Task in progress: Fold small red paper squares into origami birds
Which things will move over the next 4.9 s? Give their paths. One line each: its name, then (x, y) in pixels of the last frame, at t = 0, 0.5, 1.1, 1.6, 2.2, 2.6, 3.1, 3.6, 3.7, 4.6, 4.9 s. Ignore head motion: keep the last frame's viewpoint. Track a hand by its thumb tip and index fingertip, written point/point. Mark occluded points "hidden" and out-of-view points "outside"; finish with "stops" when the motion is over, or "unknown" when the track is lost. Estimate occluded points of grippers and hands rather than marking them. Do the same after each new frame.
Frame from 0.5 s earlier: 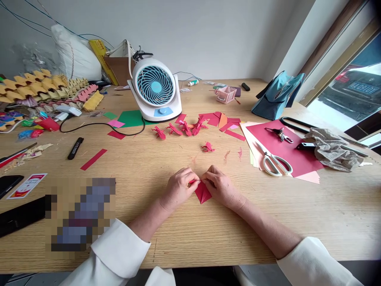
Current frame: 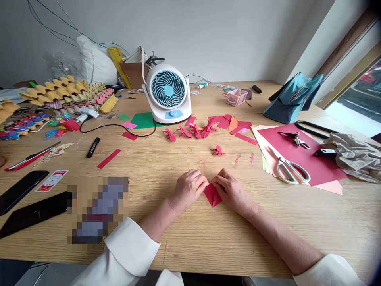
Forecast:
partly folded red origami paper: (213, 195) (213, 192) (214, 191) (208, 187) (209, 190) stops
left hand: (206, 181)/(204, 186) (203, 179)/(200, 183) (206, 180)/(205, 177) (200, 177)/(198, 183) (203, 182)/(204, 182) (203, 183)/(203, 182) (203, 183)/(203, 182) (203, 183)/(202, 178) (203, 183)/(203, 178) (203, 184)/(205, 177) (204, 185)/(206, 177)
right hand: (215, 182)/(212, 188) (217, 181)/(213, 186) (219, 180)/(215, 184) (217, 183)/(211, 183) (214, 188)/(209, 188) stops

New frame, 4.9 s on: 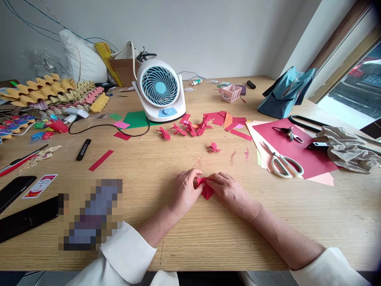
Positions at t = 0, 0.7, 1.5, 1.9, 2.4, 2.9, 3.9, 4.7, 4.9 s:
left hand: (200, 183)/(201, 176) (200, 188)/(207, 184) (201, 190)/(209, 186) (201, 190)/(208, 186) (198, 189)/(208, 188) (197, 189)/(209, 186) (198, 189)/(209, 186) (194, 190)/(206, 189) (194, 191)/(207, 189)

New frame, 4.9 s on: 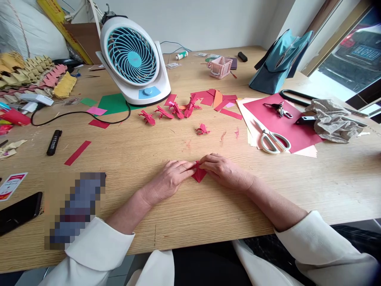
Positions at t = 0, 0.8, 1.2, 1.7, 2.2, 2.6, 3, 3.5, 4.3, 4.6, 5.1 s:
left hand: (184, 175)/(197, 172) (183, 177)/(197, 171) (183, 176)/(197, 170) (181, 178)/(197, 171) (181, 180)/(198, 174) (180, 182)/(200, 176) (181, 182)/(199, 179) (194, 171)/(191, 169) (201, 170)/(200, 168) (201, 165)/(199, 169) (199, 164)/(197, 171)
right hand: (204, 170)/(198, 172) (204, 170)/(199, 172) (205, 170)/(198, 171) (204, 172)/(198, 172) (208, 171)/(200, 175) (209, 172)/(202, 176) (206, 173)/(199, 176) (203, 174)/(197, 176) (204, 164)/(205, 166) stops

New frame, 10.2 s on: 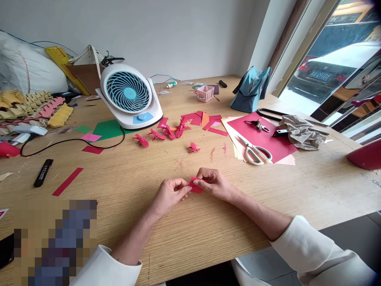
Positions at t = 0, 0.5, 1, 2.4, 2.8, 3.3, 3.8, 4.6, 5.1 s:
left hand: (193, 188)/(188, 194) (189, 184)/(187, 189) (192, 186)/(190, 187) (193, 186)/(189, 190) (192, 183)/(192, 185) (190, 183)/(186, 190) (191, 182)/(187, 190) (189, 180)/(184, 186) (188, 180)/(185, 186)
right hand: (193, 182)/(198, 186) (194, 177)/(195, 180) (194, 182)/(202, 186) (193, 183)/(197, 186) (192, 186)/(195, 190) (191, 192)/(195, 193) (192, 194)/(199, 195) (193, 185)/(199, 187) (192, 187)/(200, 189)

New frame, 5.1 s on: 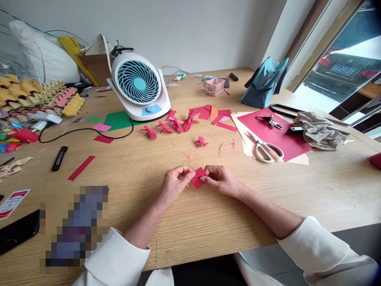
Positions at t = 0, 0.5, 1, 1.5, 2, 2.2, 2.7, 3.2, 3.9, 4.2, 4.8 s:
partly folded red origami paper: (198, 177) (198, 174) (197, 179) (197, 184) (195, 176) (194, 174) (195, 178) (194, 185) (196, 186) stops
left hand: (195, 172)/(192, 179) (199, 172)/(197, 173) (200, 174)/(195, 170) (200, 174)/(198, 176) (196, 176)/(198, 178) (193, 175)/(194, 174) (192, 177)/(192, 175) (192, 183)/(196, 181) (194, 189)/(200, 187) (193, 189)/(199, 189) (194, 193)/(202, 189)

